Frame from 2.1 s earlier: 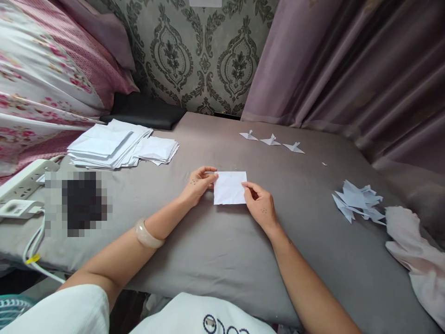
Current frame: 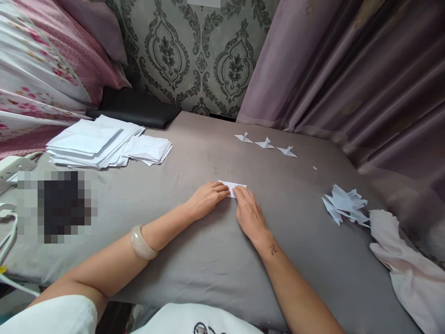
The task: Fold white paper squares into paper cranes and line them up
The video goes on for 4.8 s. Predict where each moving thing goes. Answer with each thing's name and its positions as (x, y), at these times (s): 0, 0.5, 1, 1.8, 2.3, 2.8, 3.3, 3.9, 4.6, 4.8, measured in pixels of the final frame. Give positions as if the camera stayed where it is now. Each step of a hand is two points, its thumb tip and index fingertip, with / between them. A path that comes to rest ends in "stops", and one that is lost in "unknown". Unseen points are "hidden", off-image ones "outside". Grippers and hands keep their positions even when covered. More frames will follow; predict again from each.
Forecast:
left hand: (221, 197)/(231, 196) (208, 204)/(222, 198) (216, 194)/(222, 191) (237, 198)/(233, 194) (227, 176)/(226, 181) (224, 191)/(230, 192) (227, 197)/(233, 198) (234, 190)/(230, 197) (233, 192)/(229, 191) (232, 192)/(233, 192)
right hand: (243, 200)/(232, 190) (222, 210)/(234, 194) (233, 199)/(238, 202) (249, 197)/(249, 197) (245, 185)/(245, 184) (244, 197)/(238, 193) (247, 201)/(238, 197) (244, 193)/(244, 200) stops

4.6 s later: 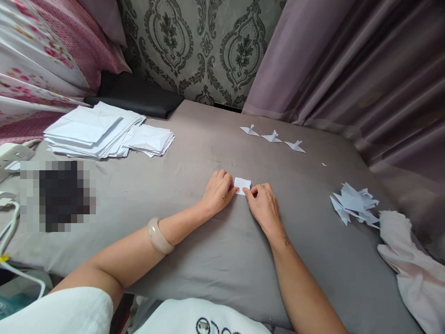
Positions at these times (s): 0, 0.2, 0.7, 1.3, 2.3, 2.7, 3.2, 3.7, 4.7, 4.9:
left hand: (236, 187)/(233, 186) (236, 187)/(237, 188) (240, 193)/(237, 195) (233, 187)/(231, 189) (225, 190)/(231, 193) (222, 196)/(226, 203) (231, 188)/(231, 182) (238, 188)/(241, 189) (237, 179)/(235, 178) (236, 180)/(235, 178)
right hand: (246, 189)/(250, 196) (248, 190)/(252, 196) (252, 192)/(243, 182) (245, 189)/(242, 189) (247, 187)/(244, 185) (245, 194)/(235, 189) (256, 193)/(246, 189) (255, 181)/(251, 181) (245, 190)/(239, 187) (245, 190)/(240, 186)

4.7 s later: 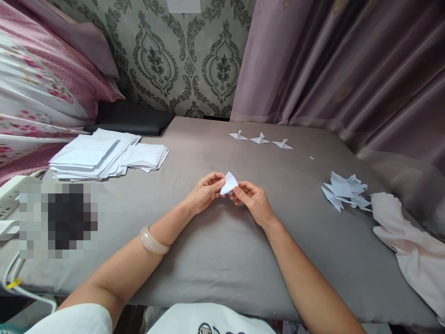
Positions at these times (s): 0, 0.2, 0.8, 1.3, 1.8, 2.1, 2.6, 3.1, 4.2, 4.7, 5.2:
white origami paper square: (229, 185) (228, 184) (240, 188) (230, 182) (222, 181) (224, 183) (223, 186) (224, 182) (227, 183) stops
left hand: (226, 181)/(226, 180) (226, 181)/(226, 180) (239, 192)/(239, 182) (228, 181)/(227, 179) (225, 181)/(224, 176) (220, 178)/(217, 177) (214, 184)/(218, 175) (226, 194)/(226, 198) (226, 190)/(222, 190) (227, 196)/(221, 186) (222, 189)/(228, 190)
right hand: (234, 189)/(230, 187) (234, 189)/(230, 186) (235, 189)/(237, 185) (236, 188)/(246, 186) (239, 187)/(234, 186) (243, 185)/(244, 181) (242, 197)/(234, 190) (241, 194)/(239, 194) (247, 192)/(244, 192) (240, 196)/(231, 194) (240, 199)/(230, 194)

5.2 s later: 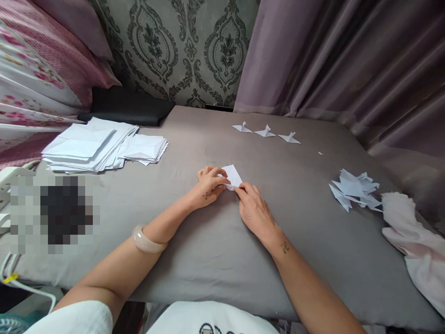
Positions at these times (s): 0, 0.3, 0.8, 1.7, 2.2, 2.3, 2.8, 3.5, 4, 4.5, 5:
left hand: (224, 185)/(231, 187) (231, 184)/(226, 169) (229, 189)/(233, 192) (232, 195)/(235, 193) (230, 191)/(233, 191) (233, 190)/(233, 190) (239, 190)/(231, 193) (236, 190)/(232, 194) (235, 190)/(232, 194) (236, 198)/(241, 192) (233, 190)/(232, 193)
right hand: (243, 196)/(232, 191) (243, 198)/(232, 193) (247, 203)/(232, 194) (254, 190)/(247, 186) (245, 188)/(241, 184) (244, 188)/(239, 186) (244, 188)/(238, 185) (246, 188)/(241, 189) (244, 189)/(239, 190) (253, 191)/(243, 191) (242, 187)/(242, 186)

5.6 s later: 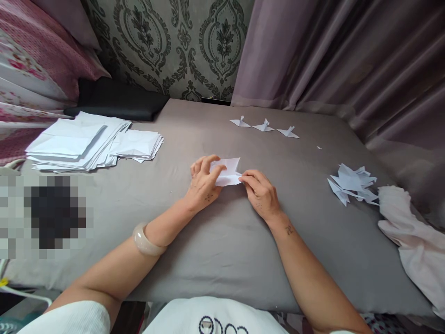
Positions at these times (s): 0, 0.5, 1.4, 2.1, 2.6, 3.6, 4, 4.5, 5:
white origami paper square: (227, 172) (230, 173) (232, 172) (236, 173) (236, 175) (232, 169) (233, 178) stops
left hand: (218, 181)/(226, 170) (231, 184)/(225, 187) (224, 176)/(229, 168) (231, 188)/(235, 189) (227, 190)/(242, 188) (222, 177)/(223, 159) (226, 188)/(229, 193) (233, 186)/(232, 183) (218, 186)/(227, 187)
right hand: (249, 181)/(238, 181) (245, 184)/(243, 188) (242, 191)/(234, 188) (249, 196)/(239, 196) (258, 192)/(251, 195) (248, 182)/(239, 181) (247, 187)/(241, 190) (245, 188)/(245, 190) (247, 192)/(237, 195)

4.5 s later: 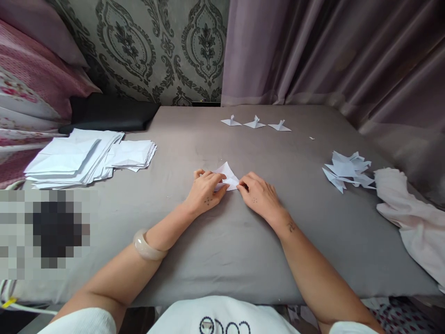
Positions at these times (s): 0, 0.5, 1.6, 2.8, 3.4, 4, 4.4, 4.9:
left hand: (227, 185)/(226, 182) (213, 187)/(222, 186) (228, 192)/(231, 191) (227, 186)/(227, 186) (224, 188)/(225, 190) (227, 184)/(228, 179) (216, 190)/(228, 180) (225, 180)/(212, 167)
right hand: (240, 185)/(240, 188) (242, 189)/(233, 193) (250, 197)/(238, 200) (237, 184)/(237, 175) (240, 185)/(236, 187) (241, 185)/(240, 188) (242, 187)/(235, 191) (246, 196)/(236, 197)

